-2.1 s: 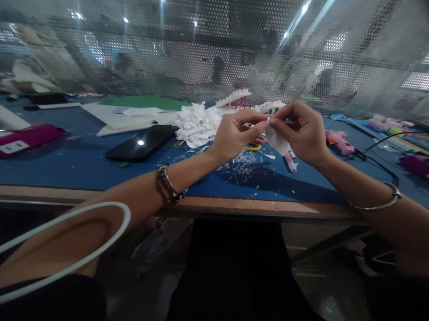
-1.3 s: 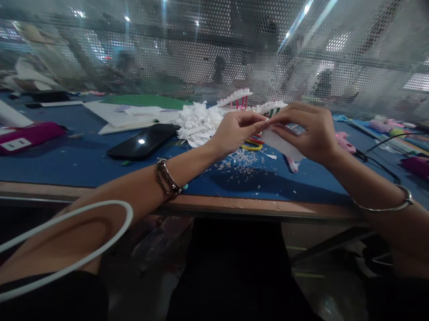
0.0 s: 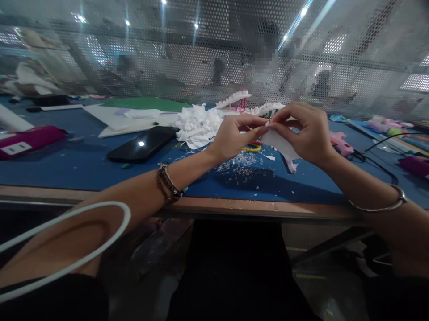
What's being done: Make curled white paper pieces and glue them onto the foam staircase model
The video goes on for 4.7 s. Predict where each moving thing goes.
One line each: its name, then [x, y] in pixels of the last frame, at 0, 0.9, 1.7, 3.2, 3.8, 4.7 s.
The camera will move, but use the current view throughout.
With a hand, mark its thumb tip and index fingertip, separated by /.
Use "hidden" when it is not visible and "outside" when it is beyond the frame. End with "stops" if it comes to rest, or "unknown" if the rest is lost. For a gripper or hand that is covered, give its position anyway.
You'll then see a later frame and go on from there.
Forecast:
right hand: [270, 125]/[272, 128] [271, 122]/[271, 124] [267, 127]/[272, 119] [268, 127]/[273, 129] stops

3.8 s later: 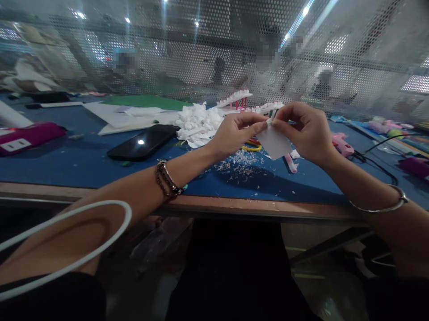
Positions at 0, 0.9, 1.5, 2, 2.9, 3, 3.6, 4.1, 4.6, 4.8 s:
left hand: [271, 123]/[271, 126] [271, 125]/[269, 126] [273, 126]/[268, 126] [272, 124]/[260, 126] [269, 128]/[270, 127] [270, 129]/[271, 129] [276, 130]/[272, 128] [270, 123]/[270, 121] [272, 124]/[266, 125] [273, 124]/[270, 125]
right hand: [271, 123]/[274, 124] [269, 123]/[276, 127] [268, 127]/[274, 120] [272, 128]/[265, 127] [274, 133]/[268, 133] [273, 133]/[270, 134] [271, 126]/[274, 129] [273, 121]/[275, 123] [270, 124]/[272, 125] [270, 125]/[271, 126]

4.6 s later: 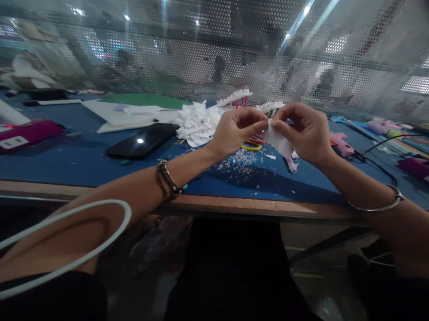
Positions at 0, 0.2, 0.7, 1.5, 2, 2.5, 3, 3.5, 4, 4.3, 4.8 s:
left hand: [272, 124]/[266, 124] [273, 124]/[270, 125] [276, 125]/[274, 125] [274, 131]/[270, 133] [276, 134]/[271, 130] [273, 126]/[271, 124] [273, 127]/[267, 122] [277, 130]/[273, 129] [272, 124]/[269, 126] [272, 125]/[268, 128] [275, 132]/[270, 135]
right hand: [271, 123]/[273, 125] [271, 124]/[272, 126] [272, 125]/[273, 120] [273, 134]/[267, 135] [271, 127]/[274, 129] [273, 123]/[274, 123] [273, 124]/[273, 126] [271, 126]/[276, 126] [271, 130]/[269, 121] [273, 132]/[267, 128] [272, 134]/[270, 135]

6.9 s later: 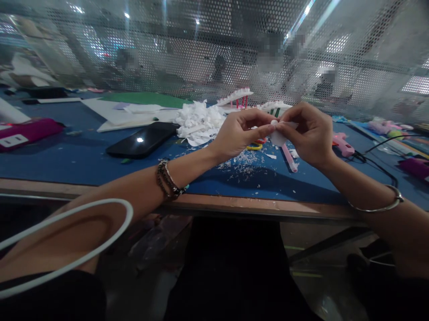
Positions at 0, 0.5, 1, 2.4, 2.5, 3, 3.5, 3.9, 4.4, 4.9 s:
small white paper piece: [278, 133] [272, 134] [271, 137] [274, 127] [273, 126] [273, 127] [271, 130] [273, 132] [271, 126] [272, 128]
left hand: [279, 127]/[276, 126] [274, 122]/[265, 128] [276, 125]/[267, 132] [274, 126]/[278, 121] [274, 124]/[278, 119] [277, 129]/[280, 121] [275, 123]/[273, 124] [275, 128]/[276, 126] [277, 129]/[277, 123] [275, 129]/[279, 117]
right hand: [273, 125]/[281, 127] [275, 130]/[273, 119] [273, 133]/[268, 127] [275, 124]/[278, 123] [275, 124]/[278, 124] [273, 124]/[280, 126] [275, 130]/[269, 124] [275, 129]/[271, 131] [273, 125]/[276, 126] [273, 124]/[278, 124]

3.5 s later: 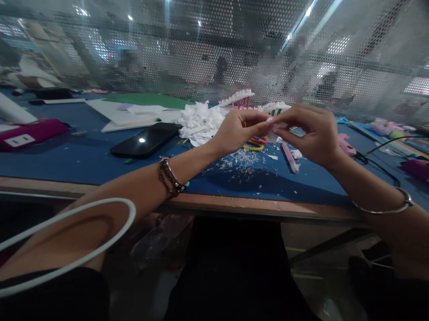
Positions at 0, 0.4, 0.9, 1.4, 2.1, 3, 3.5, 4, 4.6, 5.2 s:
small white paper piece: [273, 131] [274, 133] [273, 127] [274, 129] [273, 125] [284, 127] [280, 125] [268, 111] [266, 109] [265, 108]
pink hot glue gun: [343, 143] [343, 143] [343, 143] [343, 143] [343, 143] [343, 143] [342, 136] [352, 76] [325, 77] [315, 84]
left hand: [276, 124]/[274, 125] [276, 129]/[278, 127] [278, 130]/[278, 124] [277, 130]/[281, 118] [278, 131]/[279, 122] [277, 136]/[279, 132] [275, 132]/[276, 126] [263, 119]/[263, 116] stops
right hand: [276, 131]/[270, 125] [277, 130]/[272, 132] [275, 126]/[278, 127] [275, 125]/[280, 125] [274, 129]/[279, 129] unknown

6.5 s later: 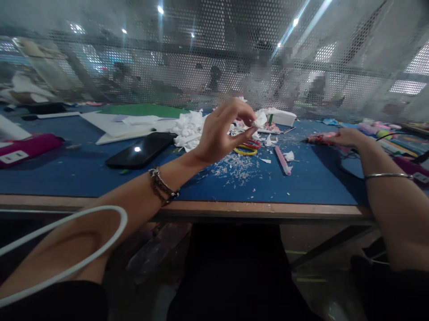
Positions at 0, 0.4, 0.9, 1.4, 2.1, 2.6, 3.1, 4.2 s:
small white paper piece: [259, 119] [260, 131] [262, 132] [263, 132] [263, 132] [262, 133] [264, 135] [263, 143]
left hand: [259, 131]/[254, 124] [261, 136]/[255, 119] [266, 139]/[258, 122] [267, 140]/[259, 123] [265, 139]/[263, 118] [266, 141]/[263, 119] [266, 139]/[262, 111] [271, 149]/[268, 107]

